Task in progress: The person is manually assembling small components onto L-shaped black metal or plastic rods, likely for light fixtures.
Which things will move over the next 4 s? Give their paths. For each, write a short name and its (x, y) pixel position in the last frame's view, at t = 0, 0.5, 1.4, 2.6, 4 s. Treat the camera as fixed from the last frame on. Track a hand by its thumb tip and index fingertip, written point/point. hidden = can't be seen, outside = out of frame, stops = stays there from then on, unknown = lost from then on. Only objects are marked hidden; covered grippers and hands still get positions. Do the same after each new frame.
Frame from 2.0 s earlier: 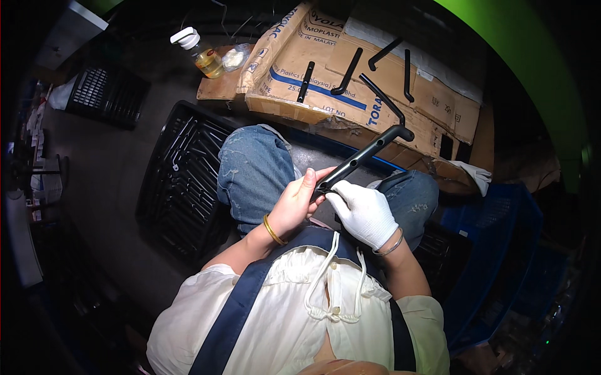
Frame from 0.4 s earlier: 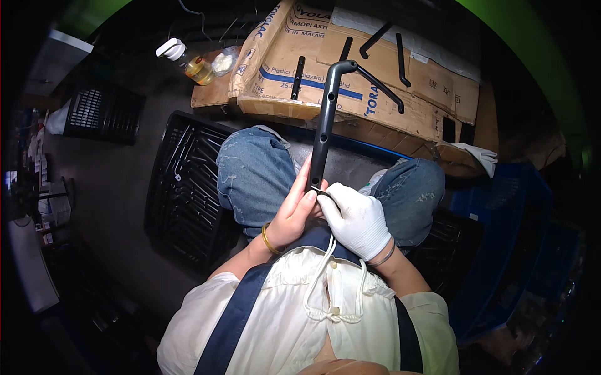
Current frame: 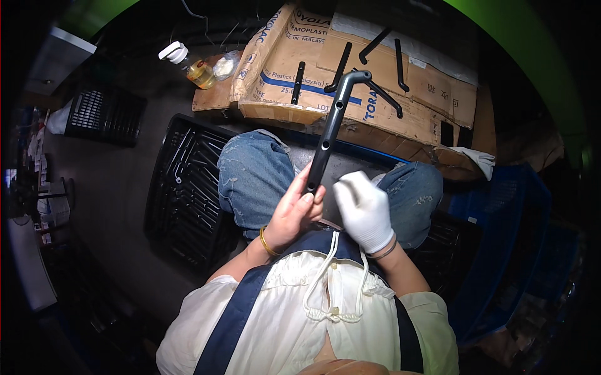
black L-shaped rod: (330, 133) (321, 186) (306, 197) (308, 190) (304, 194)
small trimming knife: hidden hidden (327, 193) (339, 175) (333, 186)
left hand: (311, 194)/(312, 162) (315, 204)/(323, 190) (317, 191)/(323, 188) (309, 191)/(321, 189) (293, 189)/(313, 197)
right hand: (338, 186)/(341, 183) (342, 160)/(344, 157) (329, 198)/(329, 191) (327, 186)/(328, 178) (315, 191)/(320, 181)

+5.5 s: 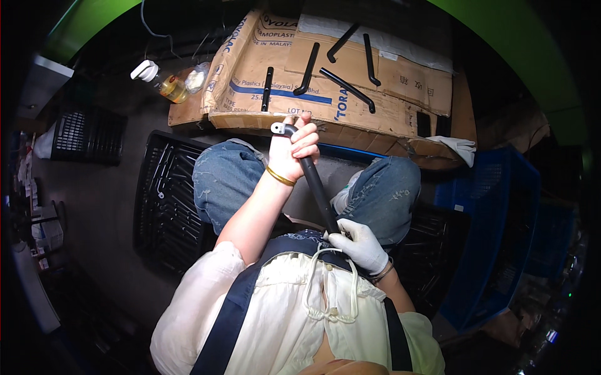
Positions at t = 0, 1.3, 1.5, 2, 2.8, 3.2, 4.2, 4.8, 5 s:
black L-shaped rod: (268, 89) (261, 61) (250, 78) (279, 123) (314, 144) (315, 135) (340, 143) (327, 137) (328, 138)
left hand: (293, 114)/(304, 116) (271, 67)/(268, 61) (253, 67)/(255, 58) (274, 116)/(294, 108) (326, 173)/(334, 154) (301, 168)/(309, 158) (308, 180)/(320, 169) stops
right hand: (328, 236)/(330, 240) (408, 260)/(401, 265) (403, 256)/(397, 264) (412, 252)/(408, 259) (349, 191)/(340, 188) (331, 202)/(329, 203) (319, 199)/(324, 201) (313, 198)/(318, 199) (313, 199)/(319, 200)

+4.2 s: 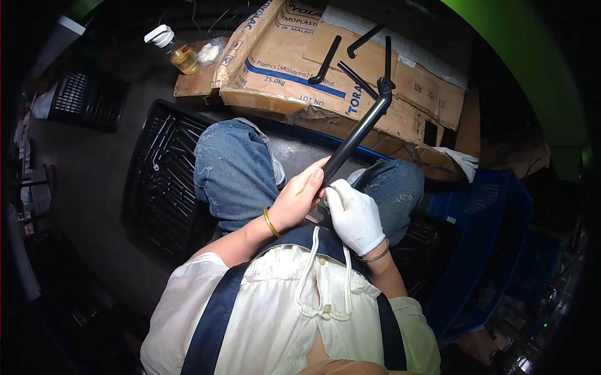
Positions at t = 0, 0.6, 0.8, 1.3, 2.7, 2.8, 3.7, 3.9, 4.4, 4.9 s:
black L-shaped rod: (355, 138) (342, 130) (344, 131) (344, 131) (350, 149) (350, 149) (354, 156) (330, 134) stops
small trimming knife: (329, 187) hidden hidden hidden (323, 190) (323, 190) (324, 193) (326, 190) (314, 191) (312, 190)
left hand: (321, 171)/(332, 160) (319, 169)/(328, 156) (318, 168)/(328, 157) (320, 169)/(328, 156) (304, 159)/(332, 166) (305, 159)/(332, 167) (312, 162)/(334, 170) (296, 155)/(319, 149) (296, 160)/(318, 150) (297, 161)/(315, 152)
right hand: (329, 191)/(332, 193) (322, 189)/(326, 190) (322, 190)/(327, 192) (322, 189)/(327, 191) (323, 194)/(329, 196) (322, 194)/(328, 197) (322, 196)/(326, 198) (330, 193)/(327, 197) (311, 194)/(318, 194) (308, 194)/(316, 194)

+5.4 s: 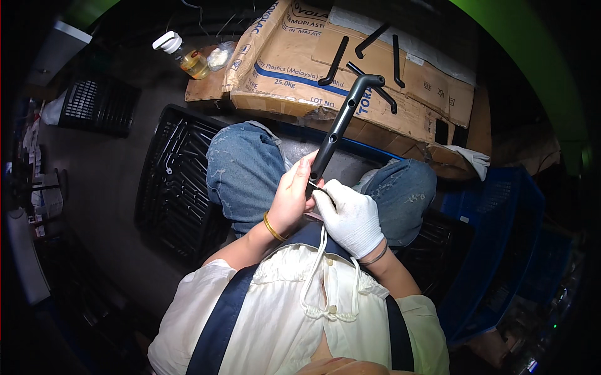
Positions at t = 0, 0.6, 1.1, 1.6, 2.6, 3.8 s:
black L-shaped rod: (338, 129) (338, 126) (323, 186) (302, 189) (286, 197) (299, 163)
small trimming knife: (323, 191) hidden hidden (332, 185) hidden (310, 185)
left hand: (303, 159)/(322, 152) (308, 162)/(322, 149) (320, 203)/(328, 182) (318, 179)/(323, 178) (314, 176)/(314, 171) (303, 184)/(301, 180)
right hand: (319, 194)/(325, 193) (329, 181)/(331, 180) (347, 163)/(349, 162) (332, 188)/(332, 185) (362, 164)/(363, 164) (312, 192)/(311, 188)

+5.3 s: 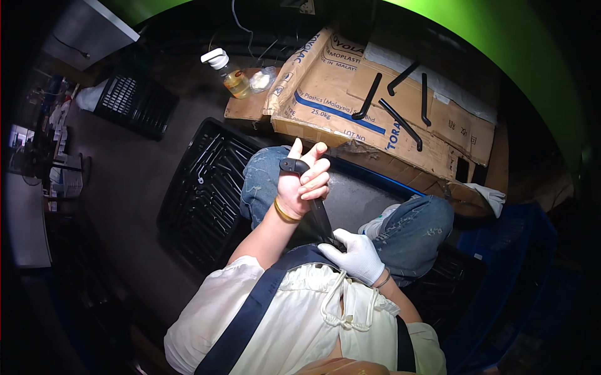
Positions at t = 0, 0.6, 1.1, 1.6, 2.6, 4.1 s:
black L-shaped rod: (316, 202) (443, 211) hidden hidden hidden hidden
black L-shaped rod: (370, 97) (370, 97) (370, 97) (370, 97) (370, 97) (329, 101)
black L-shaped rod: (402, 123) (402, 123) (402, 123) (402, 123) (396, 125) (350, 106)
black L-shaped rod: (402, 77) (402, 77) (402, 77) (402, 77) (402, 77) (343, 96)
black L-shaped rod: (424, 99) (424, 99) (424, 99) (424, 99) (424, 99) (349, 98)
left hand: (298, 138)/(320, 147) (351, 171)/(361, 173) (343, 168)/(349, 170) (351, 173)/(355, 176) (390, 123)/(399, 120) (345, 114)/(337, 104)
right hand: (320, 248)/(330, 243) (425, 220)/(423, 225) (414, 298)/(409, 305) (416, 305)/(413, 310) (444, 163)/(437, 158) (435, 163)/(430, 160)

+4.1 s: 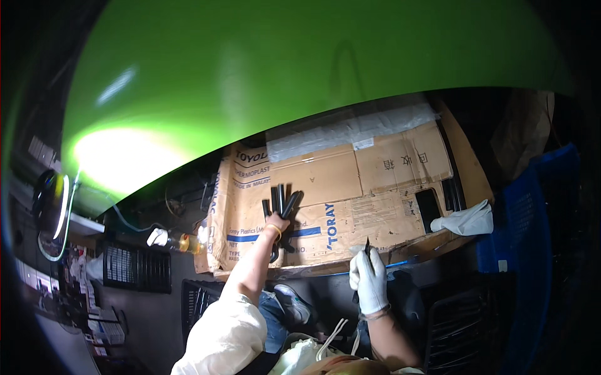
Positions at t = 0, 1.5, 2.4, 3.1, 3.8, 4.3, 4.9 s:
black L-shaped rod: (269, 217) (222, 263) stops
black L-shaped rod: (287, 212) (250, 256) stops
black L-shaped rod: (275, 208) (228, 260) stops
black L-shaped rod: (282, 206) (262, 296) (266, 305) (262, 305) (273, 313) (262, 307) (268, 312)
small trimming knife: (367, 255) hidden (273, 340) hidden hidden hidden (268, 350)
left hand: (288, 221)/(279, 214) (260, 329)/(274, 327) (268, 339)/(272, 322) (268, 339)/(266, 321) (267, 334)/(281, 338) (256, 331)/(276, 327) (250, 332)/(279, 331)
right hand: (360, 252)/(353, 252) (258, 322)/(266, 322) (271, 343)/(277, 341) (275, 340)/(280, 337) (276, 328)/(283, 319) (291, 327)/(289, 315) (269, 354)/(275, 354)

